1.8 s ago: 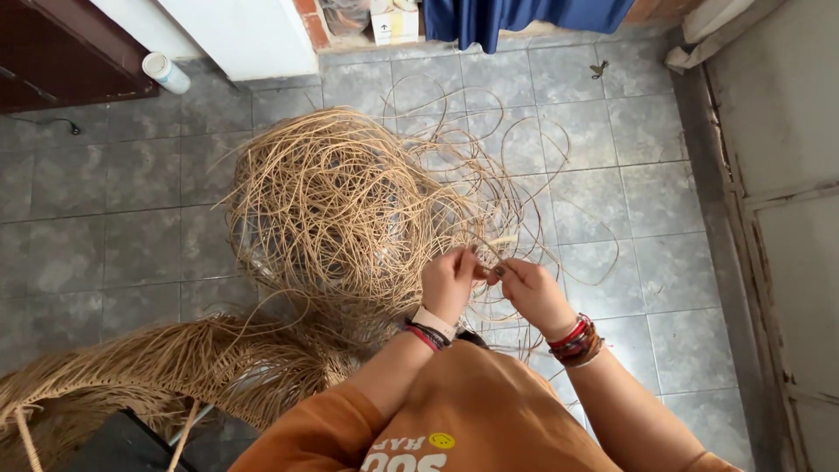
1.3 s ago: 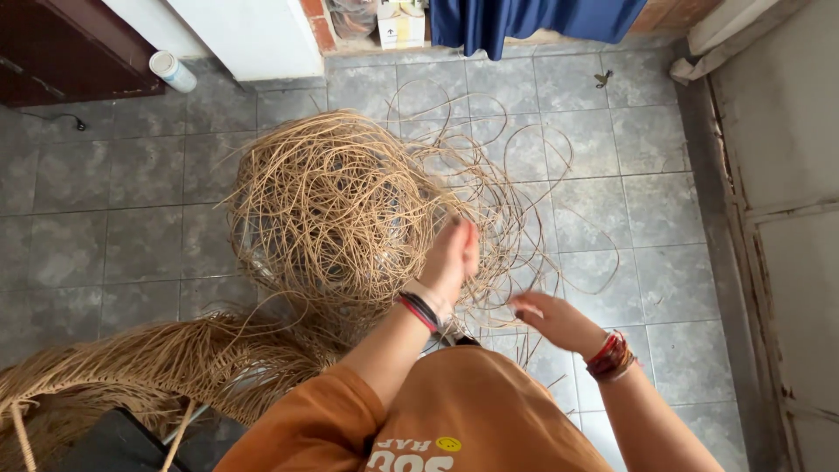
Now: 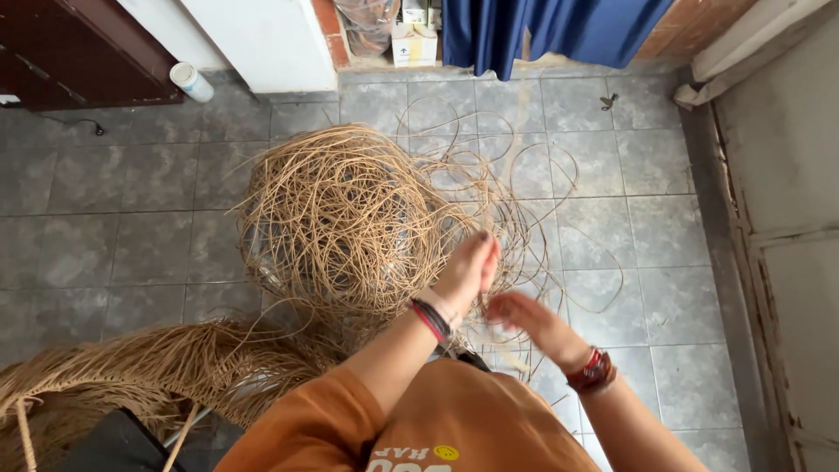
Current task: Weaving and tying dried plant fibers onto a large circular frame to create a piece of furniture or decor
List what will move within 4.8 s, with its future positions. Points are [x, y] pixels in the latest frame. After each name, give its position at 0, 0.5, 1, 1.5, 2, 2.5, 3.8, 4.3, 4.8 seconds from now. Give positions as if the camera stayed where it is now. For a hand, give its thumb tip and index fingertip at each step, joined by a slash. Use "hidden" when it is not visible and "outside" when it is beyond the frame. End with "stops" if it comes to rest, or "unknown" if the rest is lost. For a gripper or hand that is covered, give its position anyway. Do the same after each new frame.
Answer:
long tan fiber strands: [488, 278] [503, 279] [519, 273] [498, 264] [512, 281] [578, 286] [407, 277] outside outside
left hand: [488, 235]/[502, 257] [504, 224]/[523, 215] [496, 270]/[502, 285] [471, 200]/[490, 206] [513, 234]/[540, 228] [387, 191]/[411, 186] [396, 376]/[349, 348] outside outside
right hand: [504, 307]/[487, 302] [500, 314]/[500, 334] [540, 250]/[516, 256] [521, 279]/[507, 292] [515, 284]/[496, 296] [622, 311]/[615, 327] [427, 255]/[417, 252] [390, 462]/[385, 460] outside

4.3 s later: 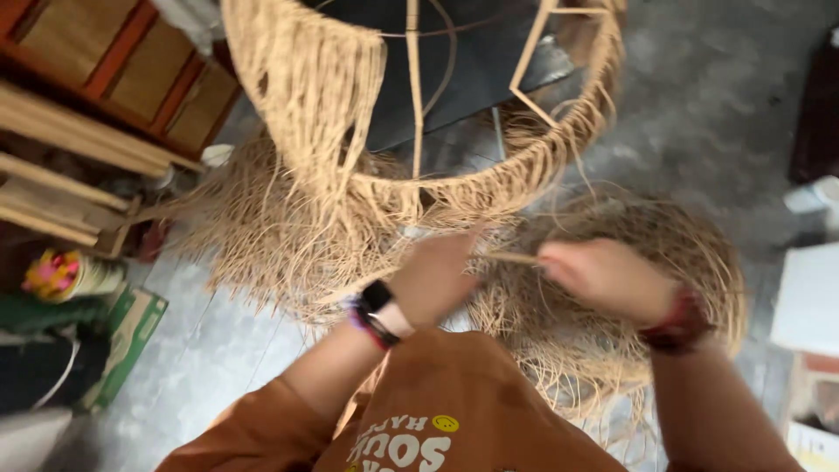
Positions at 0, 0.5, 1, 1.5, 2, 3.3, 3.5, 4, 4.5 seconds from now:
long tan fiber strands: [509, 258] [421, 221] [391, 176] [390, 105] [378, 33] [412, 62] [404, 69] [396, 81] [403, 84]
left hand: [492, 275]/[485, 243] [429, 245]/[423, 219] [390, 194]/[392, 179] [315, 129]/[323, 125] [371, 79]/[374, 62] [411, 68]/[403, 61] [416, 94]/[409, 81] [397, 97]/[401, 104] [422, 114]/[426, 120]
right hand: [550, 273]/[540, 267] [428, 225]/[418, 218] [399, 175]/[389, 177] [451, 88]/[460, 100] [428, 23]/[413, 29] [420, 75]/[413, 76] [421, 76]/[416, 85] [407, 79]/[404, 81] [408, 81]/[399, 77]

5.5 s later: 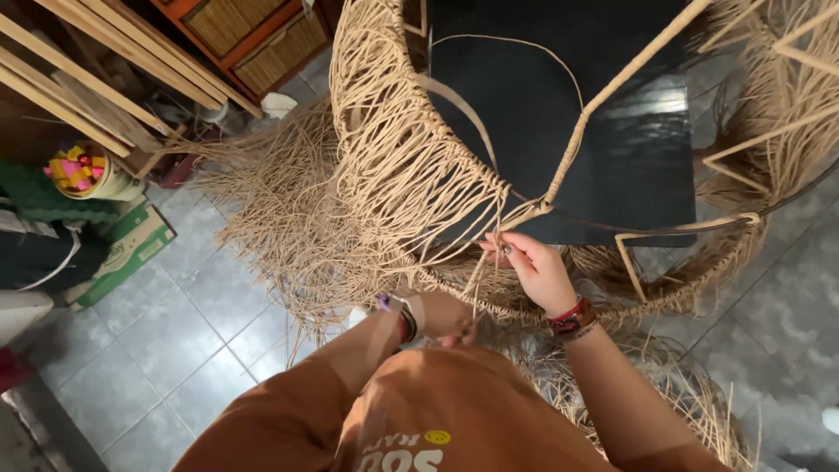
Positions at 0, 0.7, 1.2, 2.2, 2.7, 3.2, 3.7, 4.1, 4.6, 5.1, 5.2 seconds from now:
long tan fiber strands: [493, 246] [491, 242] [488, 242] [489, 240] [480, 244] [515, 205] [509, 165] [492, 184] [490, 227] hidden hidden
bundle of knotted tan fibers: [422, 210] [422, 210] [422, 210] [422, 210] [422, 210] [422, 210] [422, 210] [422, 210] [422, 210] [391, 192] [373, 192]
left hand: [462, 344]/[456, 346] [490, 273]/[498, 277] [452, 320]/[442, 330] [484, 255]/[500, 244] [444, 291]/[429, 280] [518, 169]/[517, 170] [515, 103]/[504, 115] [481, 150]/[496, 140] [489, 238]/[500, 253] [402, 230]/[403, 231] [388, 227]/[392, 227]
right hand: [506, 251]/[491, 237] [495, 252]/[486, 232] [494, 252]/[486, 229] [499, 251]/[489, 238] [487, 250]/[477, 241] [529, 247]/[510, 240] [514, 278]/[499, 284] [492, 284]/[481, 290] [521, 197]/[525, 193] [508, 196]/[514, 190] [506, 194]/[515, 190]

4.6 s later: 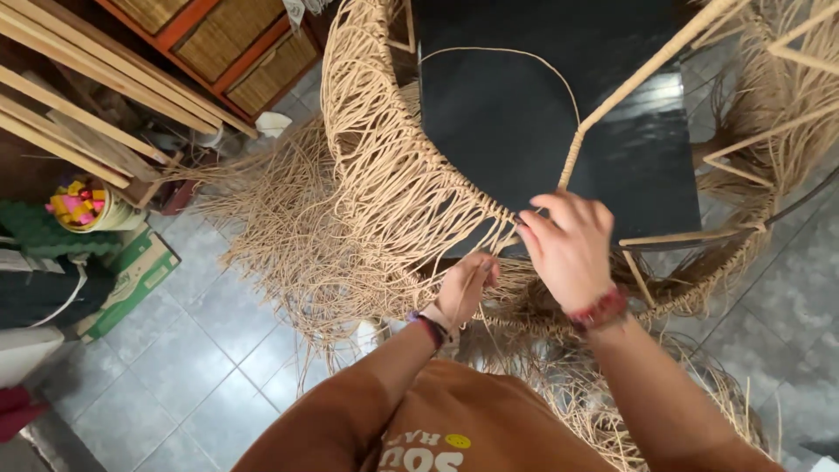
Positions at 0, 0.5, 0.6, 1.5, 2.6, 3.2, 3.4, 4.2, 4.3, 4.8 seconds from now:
bundle of knotted tan fibers: [419, 229] [389, 214] [371, 216] [390, 236] [357, 161] [364, 188] [371, 196] [378, 175] [385, 179] [373, 172]
left hand: [490, 261]/[503, 276] [403, 250]/[404, 251] [389, 249]/[393, 249] [354, 248]/[341, 234] [390, 205]/[377, 156] [363, 242]/[369, 214] [374, 257]/[367, 212] [388, 203]/[388, 161] [392, 204]/[389, 163] [401, 189]/[407, 167]
right hand: [519, 223]/[523, 218] [506, 222]/[512, 214] [504, 220]/[513, 215] [440, 275]/[467, 234] [384, 212]/[423, 197] [358, 241]/[387, 227] [382, 247]/[381, 233] [397, 230]/[409, 227] [406, 239]/[409, 238] [411, 229]/[408, 230]

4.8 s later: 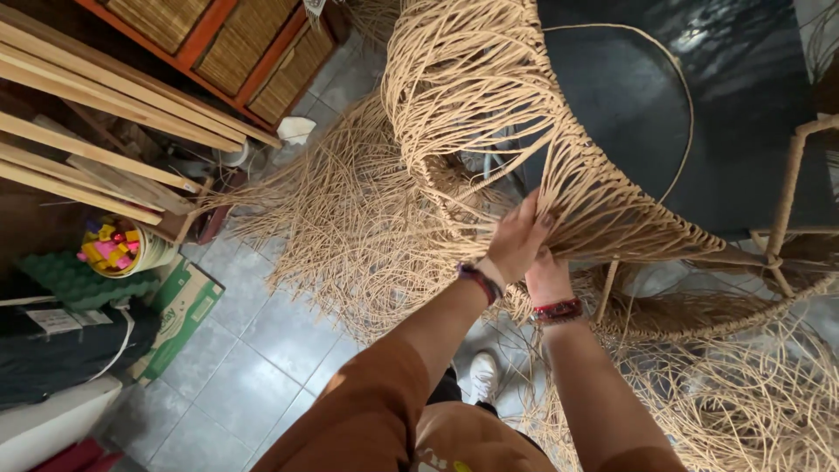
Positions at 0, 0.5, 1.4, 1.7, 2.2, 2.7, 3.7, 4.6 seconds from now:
bundle of knotted tan fibers: [577, 226] [552, 248] [493, 361] [464, 376] outside [347, 333] [537, 261] [540, 250]
left hand: [551, 219]/[545, 189] [508, 322]/[482, 253] [445, 404]/[417, 387] [368, 407]/[344, 410] outside [207, 369]/[202, 346] [572, 339]/[567, 322] [449, 377]/[435, 375]
right hand: [530, 250]/[526, 251] [481, 279]/[489, 261] [404, 422]/[400, 408] [405, 420]/[407, 423] [400, 441]/[387, 430] [322, 397]/[328, 356] [655, 416]/[651, 393] [629, 444]/[627, 428]

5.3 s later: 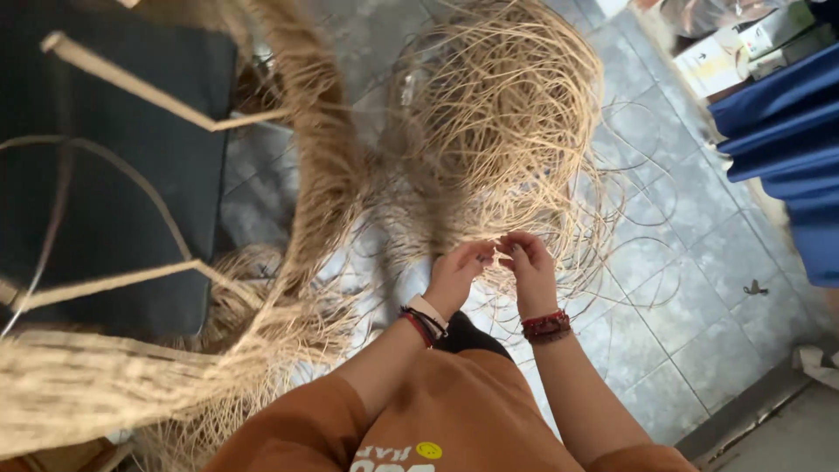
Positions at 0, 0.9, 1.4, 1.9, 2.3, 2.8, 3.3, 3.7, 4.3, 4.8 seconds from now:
long tan fiber strands: hidden [604, 169] [615, 261] [610, 325] [584, 329] [629, 380] [636, 307] [645, 365] [632, 374] [618, 291]
left hand: [480, 264]/[493, 247] [555, 195]/[563, 209] [614, 256]/[632, 260] [646, 268]/[644, 289] [580, 348]/[568, 348] [612, 296]/[615, 303] [591, 350]/[581, 358] [649, 356]/[646, 364] [650, 296]/[659, 319] [593, 363]/[602, 368]
right hand: [516, 249]/[511, 237] [593, 181]/[593, 189] [668, 295]/[622, 291] [583, 334]/[574, 352] [598, 321]/[575, 301] [606, 377]/[582, 392] [644, 315]/[627, 313] [634, 365]/[604, 352] [638, 387]/[609, 378] [622, 295]/[613, 292]

